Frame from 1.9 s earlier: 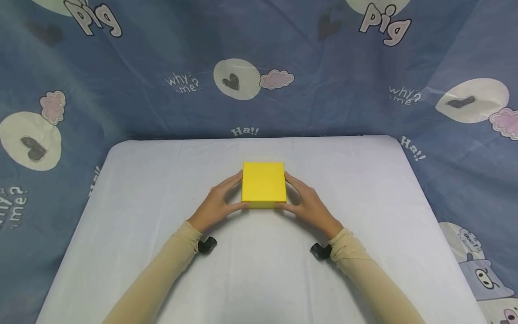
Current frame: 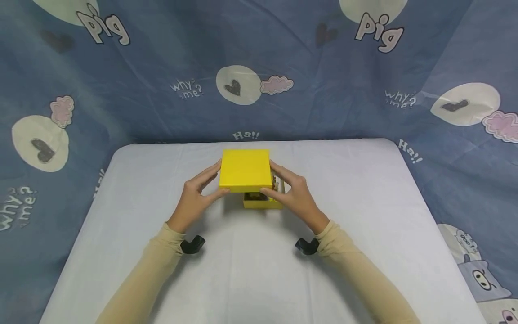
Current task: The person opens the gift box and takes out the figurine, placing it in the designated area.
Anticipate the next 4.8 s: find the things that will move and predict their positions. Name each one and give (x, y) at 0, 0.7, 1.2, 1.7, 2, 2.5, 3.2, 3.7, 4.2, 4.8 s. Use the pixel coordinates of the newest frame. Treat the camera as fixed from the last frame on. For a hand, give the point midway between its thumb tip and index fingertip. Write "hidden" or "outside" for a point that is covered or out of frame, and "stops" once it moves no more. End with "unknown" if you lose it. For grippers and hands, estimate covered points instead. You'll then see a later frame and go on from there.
yellow gift box lid: (245, 171) (197, 174) (201, 179) (206, 186) stops
left hand: (218, 177) (176, 180) (174, 182) (180, 188) (180, 188) (182, 189) (182, 189) (182, 189) (182, 189) (178, 183)
right hand: (257, 177) (216, 175) (215, 182) (222, 182) (219, 180) (220, 180) (219, 179) (219, 179) (220, 179) (215, 180)

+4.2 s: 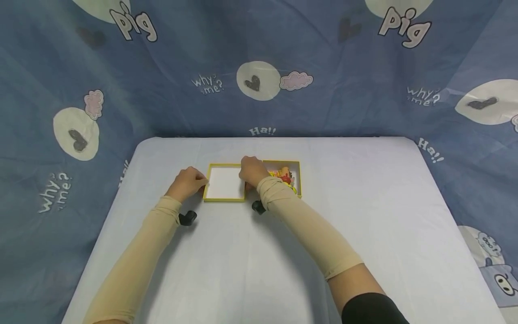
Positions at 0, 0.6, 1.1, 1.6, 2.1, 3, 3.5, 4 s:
left hand: (201, 182) (197, 175) (219, 172) (247, 178) (257, 178) stops
right hand: (237, 173) (234, 174) (250, 181) (261, 182) stops

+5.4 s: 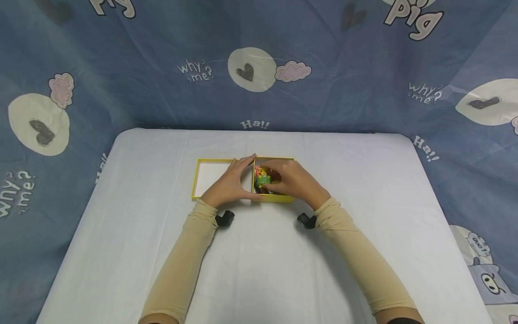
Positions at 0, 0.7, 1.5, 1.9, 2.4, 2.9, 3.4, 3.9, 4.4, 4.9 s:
yellow bear figurine in green and pink: (263, 178) (262, 174) (269, 172) (274, 172) (278, 172) (285, 171) (293, 172) (302, 172) (309, 174) (314, 176)
right hand: (254, 177) (254, 173) (259, 172) (263, 172) (269, 173) (277, 172) (285, 172) (294, 173) (301, 174) (306, 176)

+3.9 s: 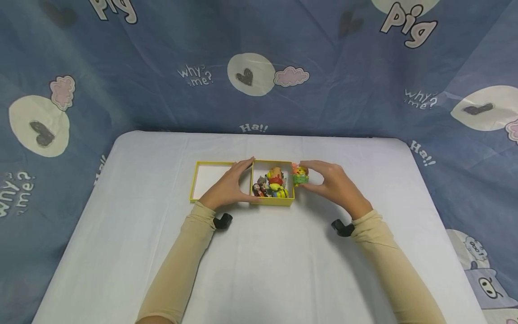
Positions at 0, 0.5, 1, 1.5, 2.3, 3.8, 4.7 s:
yellow bear figurine in green and pink: (300, 176) (308, 177) (312, 179) (316, 182) stops
right hand: (292, 176) (300, 178) (304, 180) (307, 183) (308, 183) (306, 180) (292, 180)

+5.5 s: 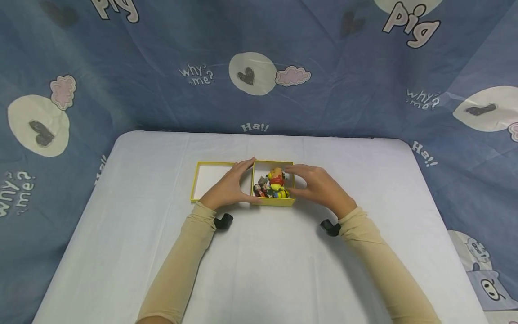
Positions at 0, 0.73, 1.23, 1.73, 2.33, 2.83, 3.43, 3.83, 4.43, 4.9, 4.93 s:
right hand: (278, 181) (269, 184) (268, 185) (267, 184) (267, 181) (267, 179) (264, 180) (262, 189) (263, 183) (265, 178) (266, 178)

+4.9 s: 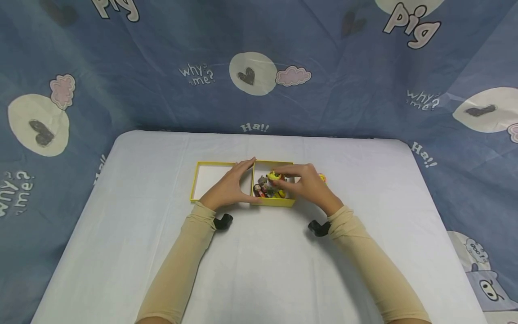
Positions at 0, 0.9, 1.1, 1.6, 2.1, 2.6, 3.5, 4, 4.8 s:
Pooh figurine in red shirt: (278, 179) (289, 177) (293, 177) (306, 178) (322, 178) (333, 180) (336, 184) stops
right hand: (266, 178) (282, 172) (287, 171) (300, 169) (315, 169) (326, 172) stops

